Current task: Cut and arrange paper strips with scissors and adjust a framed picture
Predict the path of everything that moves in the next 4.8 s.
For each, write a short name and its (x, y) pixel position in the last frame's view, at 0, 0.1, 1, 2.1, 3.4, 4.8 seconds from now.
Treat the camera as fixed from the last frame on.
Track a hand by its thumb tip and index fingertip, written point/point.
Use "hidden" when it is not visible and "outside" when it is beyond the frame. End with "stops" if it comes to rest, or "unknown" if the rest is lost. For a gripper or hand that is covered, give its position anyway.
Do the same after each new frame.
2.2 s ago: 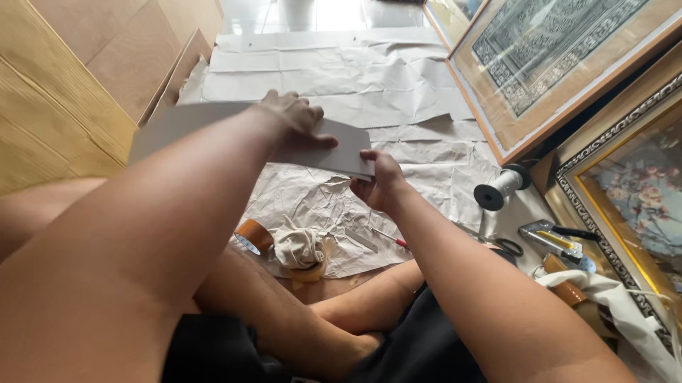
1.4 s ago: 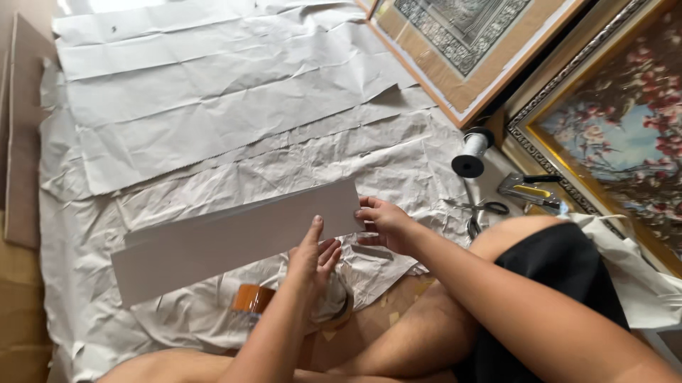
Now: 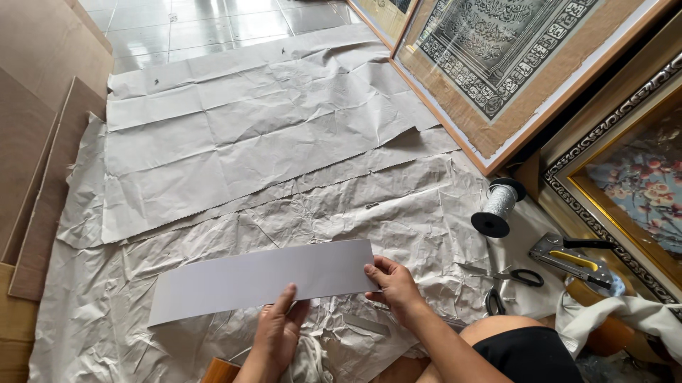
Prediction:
long white paper strips: (264, 279) (263, 277) (262, 275) (247, 277) (254, 275) (266, 275)
black-handled scissors: (498, 278) (498, 278) (454, 279) (374, 276) (342, 290) (353, 285)
left hand: (292, 288)/(296, 291) (307, 287)/(308, 296) (305, 280)/(303, 287) (293, 270)/(292, 272) (300, 274)/(285, 289) (315, 276)/(315, 282)
right hand: (365, 267)/(362, 264) (365, 267)/(361, 263) (444, 281)/(446, 277) (359, 295)/(359, 293) (335, 299)/(342, 319) (342, 296)/(352, 310)

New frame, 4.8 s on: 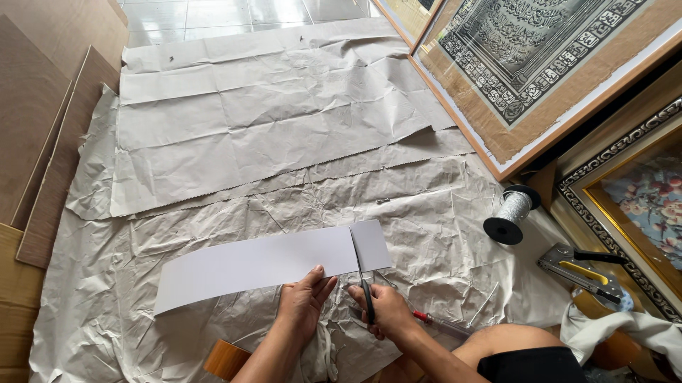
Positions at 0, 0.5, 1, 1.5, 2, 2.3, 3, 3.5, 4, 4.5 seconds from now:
long white paper strips: (273, 262) (265, 263) (275, 261) (260, 250) (269, 255) (275, 257) (276, 258) (275, 256) (277, 258) (280, 264)
black-handled scissors: (362, 279) (368, 271) (380, 257) (356, 286) (346, 285) (349, 283) (349, 284) (350, 286) (356, 275) (363, 271)
left hand: (322, 267)/(322, 273) (326, 274)/(327, 279) (324, 265)/(324, 270) (299, 255)/(291, 262) (308, 259)/(302, 266) (316, 262)/(315, 271) (316, 262)/(317, 270) (317, 262)/(320, 267) (328, 266)/(331, 272) (337, 273)/(341, 277)
right hand: (350, 288)/(359, 304) (353, 279)/(370, 298) (359, 276)/(365, 280) (346, 289)/(341, 314) (338, 300)/(339, 316) (337, 298)/(342, 316) (338, 298)/(342, 314) (339, 303)/(348, 318) (345, 279)/(354, 301) (352, 272)/(359, 298)

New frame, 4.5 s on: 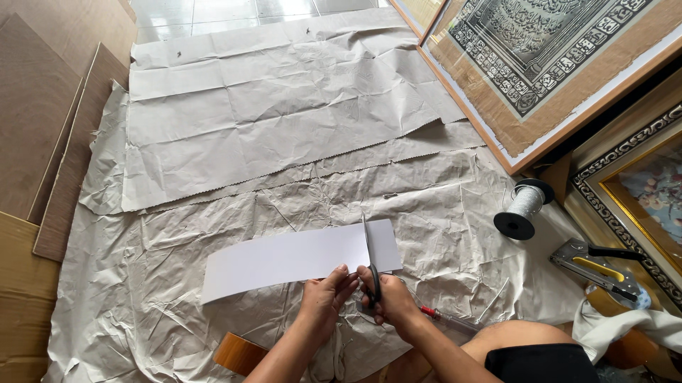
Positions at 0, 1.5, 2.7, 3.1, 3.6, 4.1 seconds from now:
long white paper strips: (288, 259) (287, 237) (288, 238) (292, 240) (296, 242) (299, 242)
black-handled scissors: (371, 266) (367, 277) (369, 273) (355, 280) stops
left hand: (345, 267)/(349, 271) (304, 245)/(299, 253) (306, 246)/(302, 255) (310, 249)/(307, 257) (315, 251)/(314, 260) (318, 251)/(317, 259)
right hand: (360, 266)/(367, 293) (356, 283)/(349, 309) (357, 283)/(357, 305) (345, 295)/(348, 307) stops

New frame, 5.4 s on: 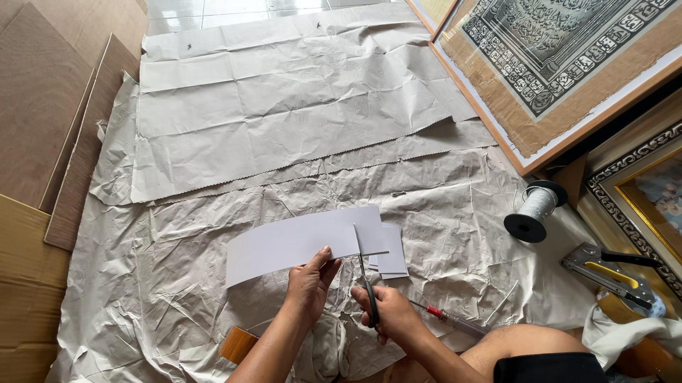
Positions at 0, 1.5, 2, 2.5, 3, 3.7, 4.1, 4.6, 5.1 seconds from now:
long white paper strips: (305, 240) (326, 246) (331, 234) (332, 235) (317, 232) (322, 236) (322, 237) (279, 240) (278, 245)
black-handled scissors: (364, 278) (415, 245) (424, 244) (427, 243) (397, 272) (364, 277) (365, 275) (362, 280) (411, 258)
left hand: (328, 249)/(328, 255) (358, 262)/(357, 271) (332, 249)/(330, 255) (333, 249)/(331, 255) (319, 246)/(319, 250) (329, 250)/(326, 258) (328, 251)/(326, 259) (292, 245)/(289, 250) (292, 248)/(290, 256)
right hand: (353, 288)/(359, 306) (387, 260)/(391, 265) (394, 255)/(399, 254) (396, 251)/(400, 255) (386, 260)/(371, 277) (350, 288)/(351, 310) (348, 287)/(353, 311) (350, 290)/(354, 311) (395, 264)/(415, 268)

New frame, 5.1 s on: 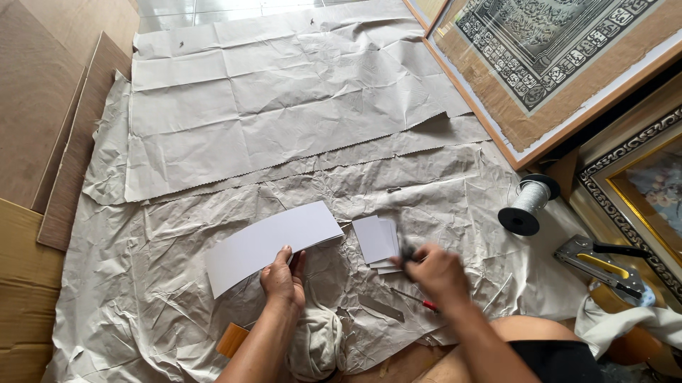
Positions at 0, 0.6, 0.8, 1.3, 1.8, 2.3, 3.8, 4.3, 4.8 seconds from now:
long white paper strips: (274, 244) (278, 244) (279, 245) (271, 249) (275, 251) (275, 251) (279, 248) (339, 255) (327, 244)
black-handled scissors: (406, 253) (448, 247) (457, 253) stops
stack of small white paper pieces: (377, 244) (377, 244) (377, 244) (383, 238) (353, 260) (354, 261) (399, 234) (406, 233) (406, 233)
left hand: (289, 246)/(287, 255) (293, 246)/(289, 257) (294, 245)/(289, 257) (279, 243)/(288, 257) (355, 263)/(346, 253) (347, 256)/(338, 250) (288, 264)/(293, 234) (374, 288)/(366, 265) (311, 246)/(309, 251)
right hand: (392, 260)/(412, 264) (432, 270)/(426, 259) (400, 254)/(417, 266) (366, 263)/(382, 244) (364, 268)/(360, 262) (377, 252)/(370, 253) (416, 239)/(424, 224) (394, 246)/(394, 246) (390, 247)/(385, 242)

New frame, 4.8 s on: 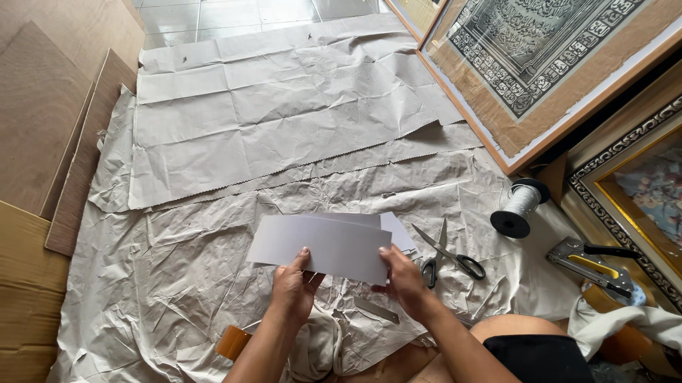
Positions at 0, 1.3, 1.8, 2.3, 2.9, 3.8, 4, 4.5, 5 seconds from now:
long white paper strips: (321, 246) (326, 242) (318, 231) (308, 229) (312, 231) (315, 232) stops
black-handled scissors: (443, 253) (443, 253) (442, 261) (390, 257) (356, 272) (353, 269) (352, 269) (353, 271) (363, 267)
left hand: (306, 248)/(304, 254) (316, 252)/(314, 262) (308, 246)/(309, 252) (300, 244)/(299, 248) (305, 244)/(308, 253) (307, 245)/(312, 252) (307, 245)/(312, 253) (309, 245)/(310, 255) (318, 249)/(322, 258)
right hand: (382, 249)/(378, 245) (402, 235)/(395, 240) (431, 285)/(468, 264) (381, 278)/(385, 256) (348, 290)/(348, 281) (345, 285)/(346, 283) (346, 285)/(345, 283) (344, 288)/(348, 291) (351, 275)/(353, 280)

